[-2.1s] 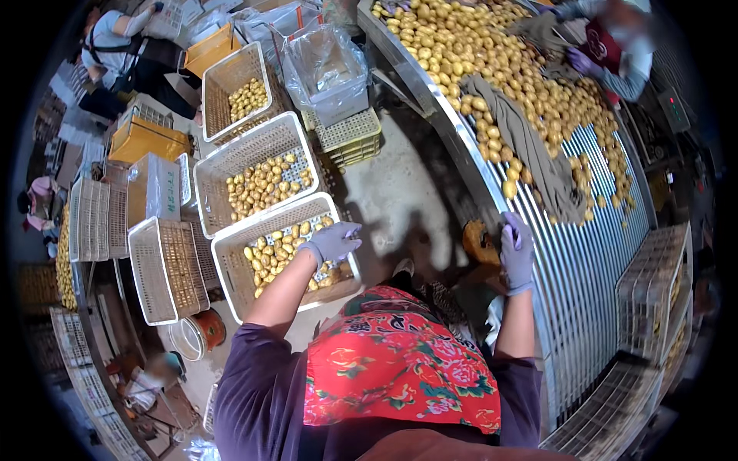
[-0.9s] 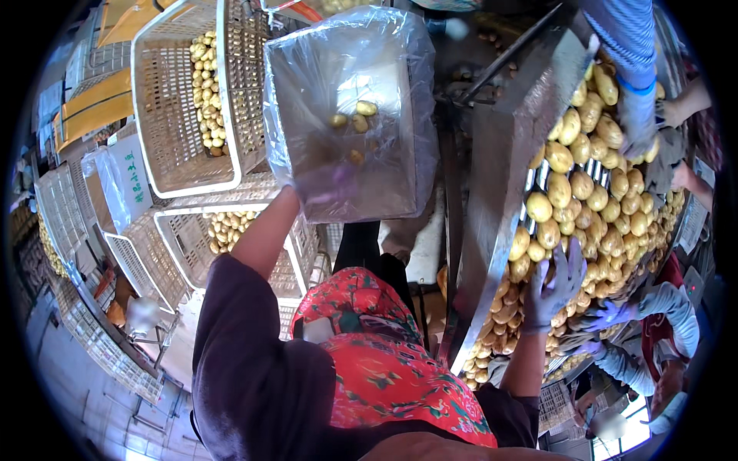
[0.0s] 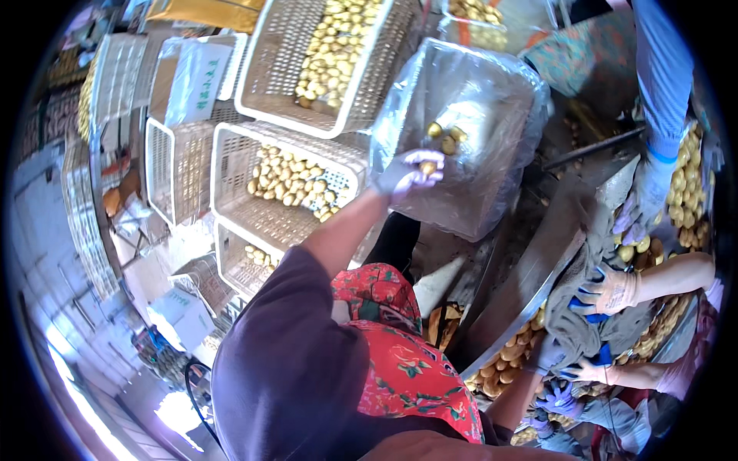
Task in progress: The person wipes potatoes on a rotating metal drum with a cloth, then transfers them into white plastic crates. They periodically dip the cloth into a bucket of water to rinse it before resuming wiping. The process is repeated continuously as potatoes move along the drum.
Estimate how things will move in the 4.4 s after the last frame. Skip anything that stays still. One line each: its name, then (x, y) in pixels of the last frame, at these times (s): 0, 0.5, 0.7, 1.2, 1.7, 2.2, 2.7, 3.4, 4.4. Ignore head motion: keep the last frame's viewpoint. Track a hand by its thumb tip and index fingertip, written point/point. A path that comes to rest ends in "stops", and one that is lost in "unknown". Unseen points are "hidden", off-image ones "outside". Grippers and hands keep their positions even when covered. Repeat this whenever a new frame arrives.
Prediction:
grey cloth: (465, 423) (465, 423) (465, 423) (472, 400) outside (524, 382) (550, 443) (574, 360) (545, 343)
small yellow potato: (428, 168) (302, 146) hidden hidden hidden hidden hidden hidden hidden
left hand: (426, 179)/(438, 160) (315, 139)/(324, 127) (314, 65)/(318, 52) (455, 401)/(480, 404) (587, 440)/(605, 442) (530, 377)/(563, 377) (604, 412)/(614, 411) (594, 358)/(609, 366) (554, 346)/(569, 359)
right hand: (554, 327)/(563, 326) (564, 336)/(581, 328) (513, 377)/(531, 370) (456, 413)/(474, 418) outside (484, 417)/(493, 421) outside (551, 378)/(567, 382) (534, 364)/(556, 364)

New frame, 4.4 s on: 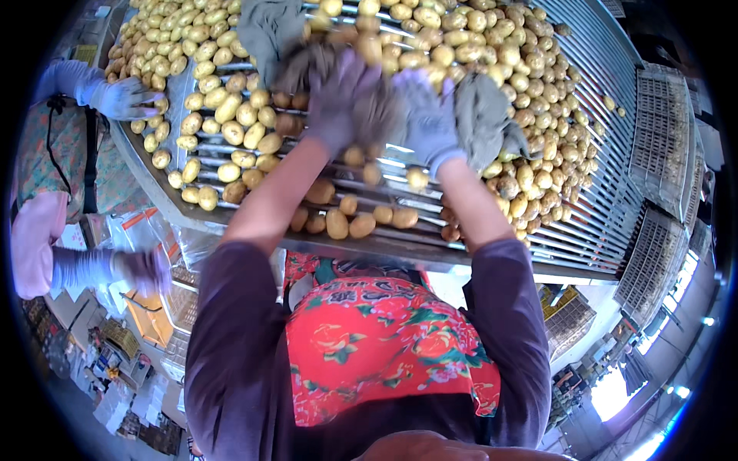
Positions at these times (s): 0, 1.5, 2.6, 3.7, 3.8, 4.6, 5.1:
grey cloth: (381, 106) (307, 47) (403, 16) (383, 99) (378, 125) (420, 58) (556, 203)
left hand: (361, 108)/(377, 72) (286, 57)/(290, 32) (400, 19)/outside (357, 132)/(357, 117) (351, 172)/(357, 163) (369, 60)/(378, 38) (518, 229)/(533, 216)
right hand: (407, 119)/(403, 81) (352, 93)/(345, 66) (406, 53)/(404, 43) (399, 155)/(394, 126) (401, 196)/(396, 176) (387, 118)/(399, 81) (607, 223)/(620, 210)

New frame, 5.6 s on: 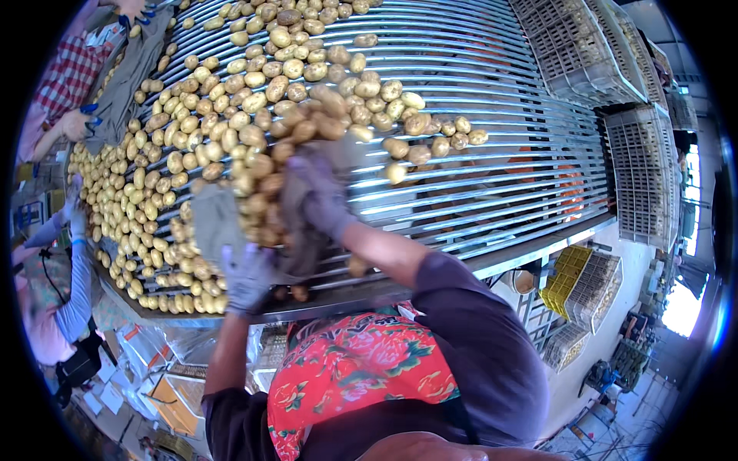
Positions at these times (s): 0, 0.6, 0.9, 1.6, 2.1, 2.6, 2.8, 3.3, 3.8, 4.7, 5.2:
grey cloth: (294, 219) (393, 184) (221, 236) (200, 205) (188, 220) (201, 272) (167, 220) (153, 196) (140, 285) (132, 198) (167, 145)
left hand: (270, 270)/(274, 256) (382, 238)/(375, 233) (178, 276)/(178, 268) (194, 237)/(181, 213) (180, 240)/(166, 218) (203, 309)/(192, 288) (180, 245)/(158, 227) (179, 221)/(163, 207) (124, 294)/(117, 293) (125, 193)/(114, 183) (170, 170)/(165, 151)
right hand: (318, 189)/(308, 165) (448, 121)/(445, 105) (265, 149)/(257, 134) (228, 223)/(209, 193) (206, 219)/(194, 193) (226, 289)/(210, 274) (205, 236)/(189, 219) (193, 222)/(183, 205) (168, 288)/(151, 276) (158, 188)/(144, 170) (208, 154)/(201, 131)

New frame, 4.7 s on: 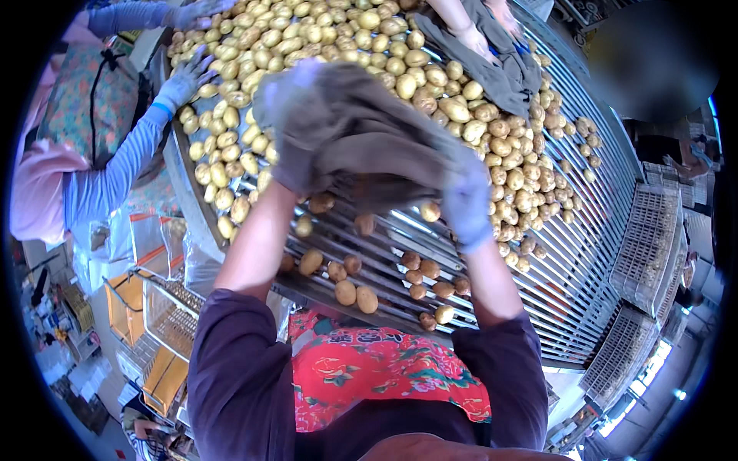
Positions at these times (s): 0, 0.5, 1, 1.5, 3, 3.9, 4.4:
grey cloth: (369, 136) (418, 113) (397, 149) (401, 197) (447, 223) (422, 181) (491, 117)
left hand: (346, 110)/(338, 82) (400, 137)/(409, 114) (354, 183)/(368, 157) (361, 235)/(372, 214) (391, 301)/(392, 268) (397, 171)/(413, 141) (503, 91)/(498, 78)
right hand: (433, 177)/(439, 146) (459, 174)/(469, 149) (422, 208)/(434, 178) (428, 245)/(425, 225) (480, 177)/(494, 160) (438, 208)/(445, 187) (532, 134)/(548, 122)

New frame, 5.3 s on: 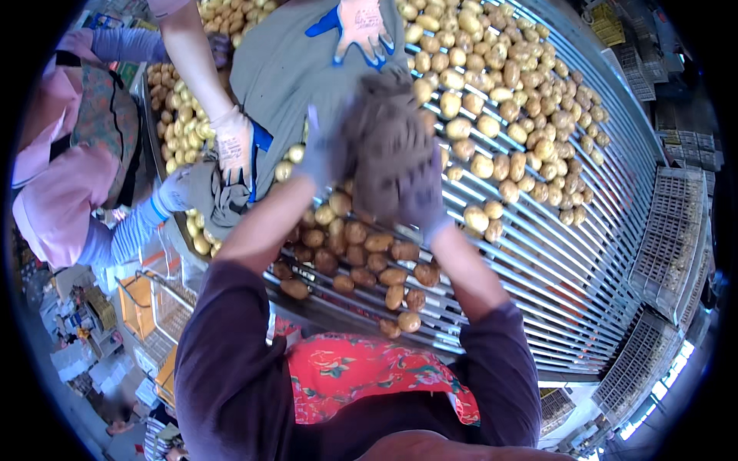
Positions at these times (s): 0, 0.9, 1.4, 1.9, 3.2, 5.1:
grey cloth: (386, 138) (373, 226) (259, 207) (311, 185) (342, 144) (281, 187)
left hand: (354, 142)/(361, 114) (347, 263)/(358, 238) (200, 197)/(196, 180) (287, 210)/(283, 179) (316, 205)/(316, 178) (211, 139)/(224, 128)
right hand: (399, 188)/(403, 162) (374, 275)/(374, 245) (324, 256)/(302, 224) (354, 222)/(349, 196) (344, 212)/(344, 174) (362, 176)/(357, 150)

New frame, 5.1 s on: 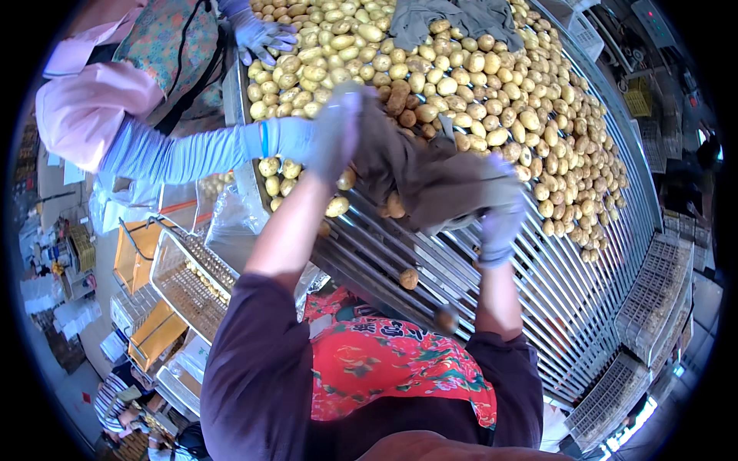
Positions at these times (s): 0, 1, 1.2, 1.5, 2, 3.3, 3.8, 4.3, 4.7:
grey cloth: (421, 175) (449, 163) (523, 230) (543, 266) (520, 246) (423, 121) (407, 146) (418, 169) (332, 153)
left hand: (361, 102)/(368, 98) (426, 159)/(426, 130) (430, 222)/(450, 177) (512, 267)/(521, 249) (485, 279)/(482, 266) (409, 116)/(412, 90) (375, 172)/(380, 143) (396, 191)/(394, 163) (316, 128)/(305, 113)
right hand: (492, 190)/(492, 169) (496, 168)/(496, 153) (611, 261)/(608, 234) (616, 320)/(621, 315) (577, 173)/(585, 162) (440, 142)/(445, 110) (428, 190)/(423, 173) (429, 194)/(431, 166) (354, 201)/(333, 181)

